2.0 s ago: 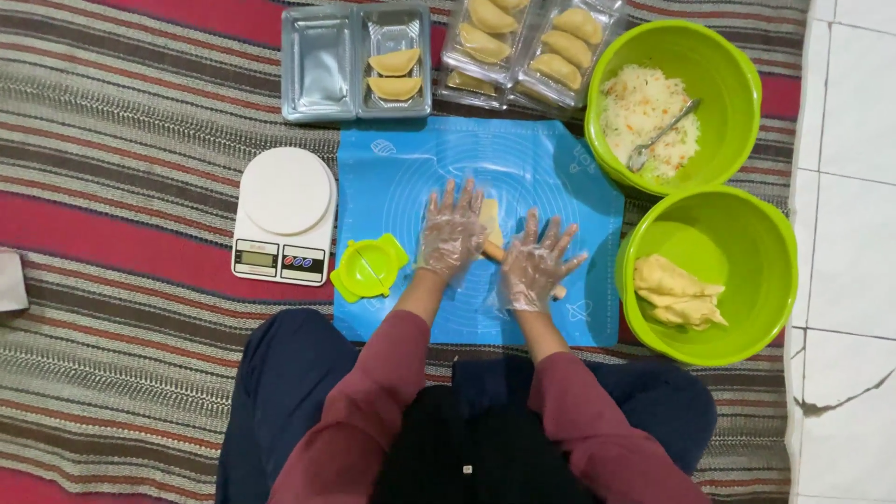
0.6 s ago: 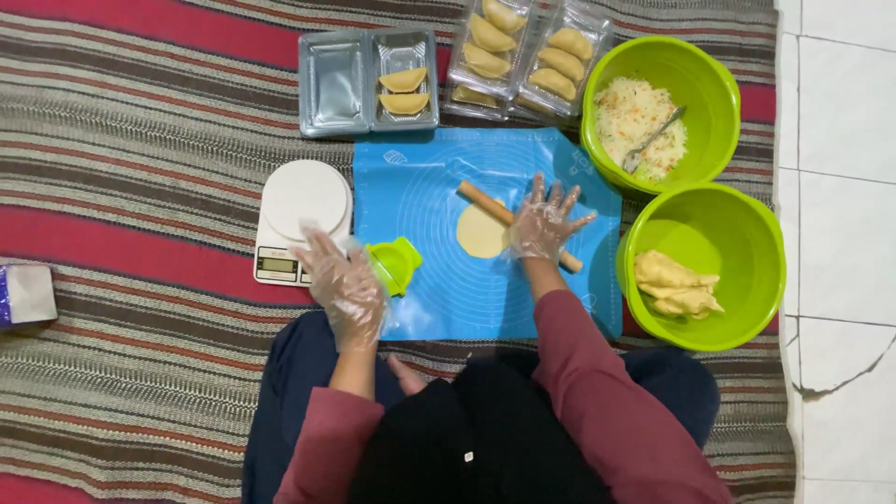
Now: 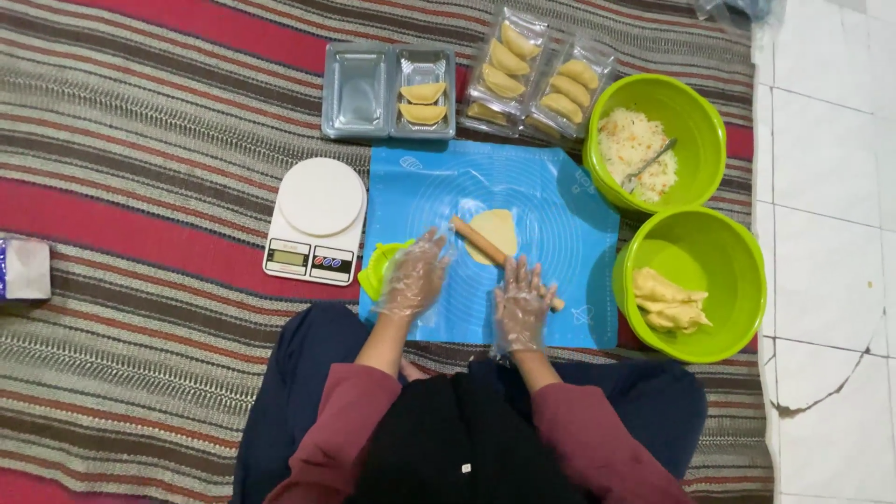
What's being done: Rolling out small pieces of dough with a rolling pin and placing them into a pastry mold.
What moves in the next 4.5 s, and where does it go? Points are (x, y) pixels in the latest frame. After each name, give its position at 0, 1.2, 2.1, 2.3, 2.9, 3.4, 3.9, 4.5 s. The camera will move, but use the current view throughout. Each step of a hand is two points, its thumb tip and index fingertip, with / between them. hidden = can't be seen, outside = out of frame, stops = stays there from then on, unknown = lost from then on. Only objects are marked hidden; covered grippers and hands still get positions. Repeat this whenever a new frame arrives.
wooden rolling pin: (507, 263) (528, 223) (498, 261) (499, 258) (517, 231) (526, 223) (524, 226) (548, 221)
small flat piece of dough: (491, 235) (491, 235) (491, 235) (491, 235) (491, 235) (491, 235) (491, 235) (478, 217)
left hand: (449, 261)/(445, 238) (438, 258)/(433, 237) (437, 263)/(435, 240) (445, 261)/(441, 238) (449, 266)/(449, 246) (450, 267)/(448, 245) (452, 262)/(452, 251) (463, 221)/(443, 202)
right hand: (498, 290)/(513, 257) (517, 190)/(533, 162) (509, 249)/(529, 222) (503, 238)/(521, 207) (504, 194)/(521, 166) (512, 181)/(531, 152) (530, 251)/(535, 232) (550, 260)/(548, 257)

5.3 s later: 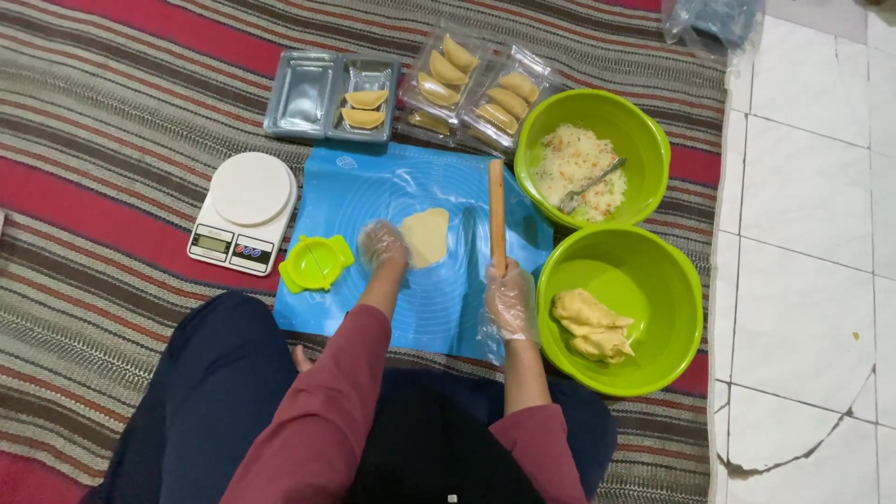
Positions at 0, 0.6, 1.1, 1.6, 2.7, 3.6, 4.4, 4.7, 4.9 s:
wooden rolling pin: (497, 228) (498, 226) (500, 229) (498, 232) (428, 260) (441, 248) (451, 264) (440, 271) (437, 272)
left hand: (387, 232)/(387, 240) (406, 218)/(397, 220) (423, 221)/(437, 214) (399, 269)/(400, 258) (414, 233)/(410, 200) (441, 193)/(431, 163) (439, 232)/(432, 198) (420, 249)/(410, 217) (412, 249)/(405, 222)
right hand: (485, 269)/(489, 267) (487, 267)/(491, 268) (489, 269)/(492, 268) (490, 274)/(493, 273) (439, 280)/(442, 261) (462, 250)/(474, 229) (449, 263)/(469, 241) (427, 291)/(447, 259) (426, 293)/(445, 262)

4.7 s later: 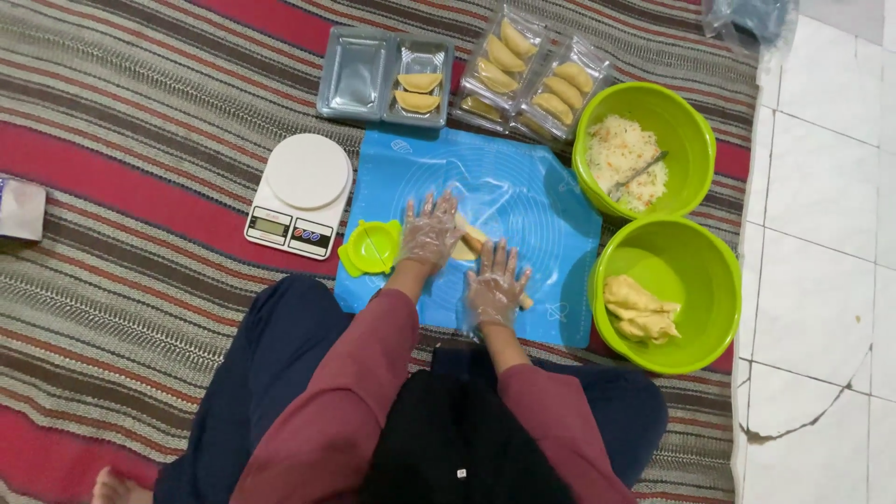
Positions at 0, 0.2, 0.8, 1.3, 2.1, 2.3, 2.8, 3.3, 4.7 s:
wooden rolling pin: (483, 252) (480, 254) (490, 240) (503, 227) (476, 261) (462, 271) (471, 261) (479, 245) (487, 225)
left hand: (465, 231)/(453, 198) (457, 230)/(448, 203) (460, 263)/(457, 230) (454, 257)/(452, 235) (421, 244)/(415, 235) (409, 220)/(402, 210) (403, 209)/(398, 204) stops
right hand: (469, 272)/(490, 240) (469, 274)/(487, 243) (489, 241)/(508, 219) (495, 204)/(509, 178) (475, 274)/(483, 259) (454, 263)/(456, 244) (457, 239)/(469, 210) (465, 214)/(477, 186) (492, 235)/(492, 227)

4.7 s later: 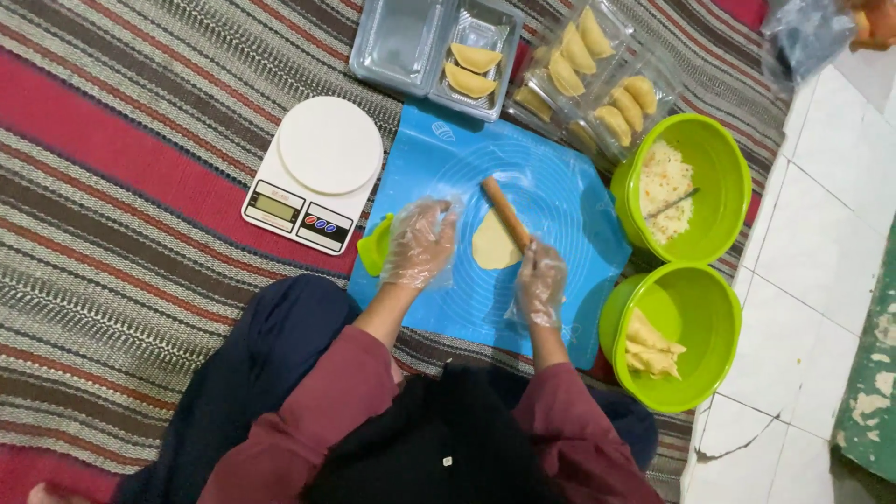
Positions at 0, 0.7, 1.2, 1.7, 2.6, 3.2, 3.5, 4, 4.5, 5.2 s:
wooden rolling pin: (519, 235) (516, 236) (493, 254) (492, 250) (493, 254) (490, 260) (481, 267) (463, 268) (505, 250) (491, 234)
left hand: (454, 214)/(449, 206) (454, 213)/(449, 205) (485, 190)/(496, 176) (492, 200)/(498, 169) (477, 210)/(479, 176) (470, 219)/(473, 189) (463, 230)/(465, 203) (438, 239)/(448, 212) (483, 250)/(473, 216) (473, 209)/(451, 176)
right hand: (524, 248)/(523, 239) (525, 216)/(553, 186) (500, 224)/(542, 205) (522, 238)/(549, 216) (507, 246)/(535, 218) (497, 255)/(513, 231) (476, 264)/(496, 237) (473, 297)/(485, 278) (530, 246)/(520, 232) (514, 187)/(529, 159)

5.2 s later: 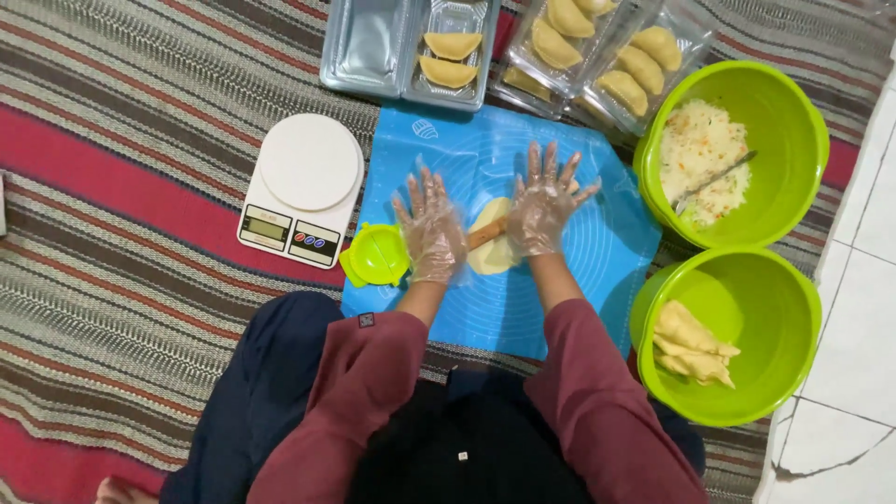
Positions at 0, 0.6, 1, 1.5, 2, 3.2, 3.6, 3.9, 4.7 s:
wooden rolling pin: (493, 231) (489, 227) (486, 216) (490, 203) (505, 195) (480, 189) (480, 189) (480, 184) (487, 214)
left hand: (459, 207)/(434, 173) (451, 199)/(427, 170) (443, 190)/(415, 161) (436, 180)/(413, 151) (450, 218)/(462, 186) (440, 298)/(433, 280) (412, 276)/(410, 278) (420, 272)/(427, 276) (425, 265)/(427, 264)
right hand: (518, 177)/(531, 143) (512, 176)/(526, 139) (504, 157)/(513, 125) (497, 125)/(509, 103) (574, 154)/(571, 137) (539, 237)/(534, 235) (522, 214)/(518, 198) (495, 198)/(473, 163) (500, 183)/(510, 148)

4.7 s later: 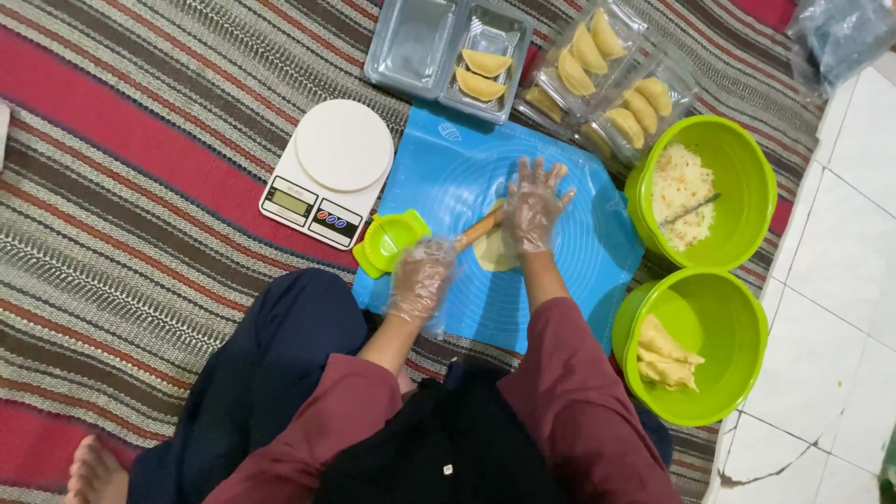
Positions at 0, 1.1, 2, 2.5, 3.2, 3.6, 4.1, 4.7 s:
wooden rolling pin: (501, 214) (489, 179) stops
small flat piece of dough: (498, 238) (502, 236) (501, 236) (498, 241) (507, 264) (513, 302) (456, 321) (438, 286)
green plastic pastry mold: (391, 242) (389, 243) (405, 251) (427, 255) (436, 275) stops
left hand: (447, 255)/(447, 256) (435, 252)/(441, 244) (423, 264)/(428, 267) (447, 272)/(448, 276) (480, 294)/(486, 267) (499, 287)/(497, 279) (429, 317)/(432, 282) (423, 263)/(423, 256)
right hand: (508, 190)/(519, 159) (507, 196)/(500, 197) (507, 207)/(509, 201) (511, 212)/(512, 208) (525, 279)/(522, 273) (528, 300)/(527, 291) (471, 299)/(471, 292) (466, 279)/(464, 275)

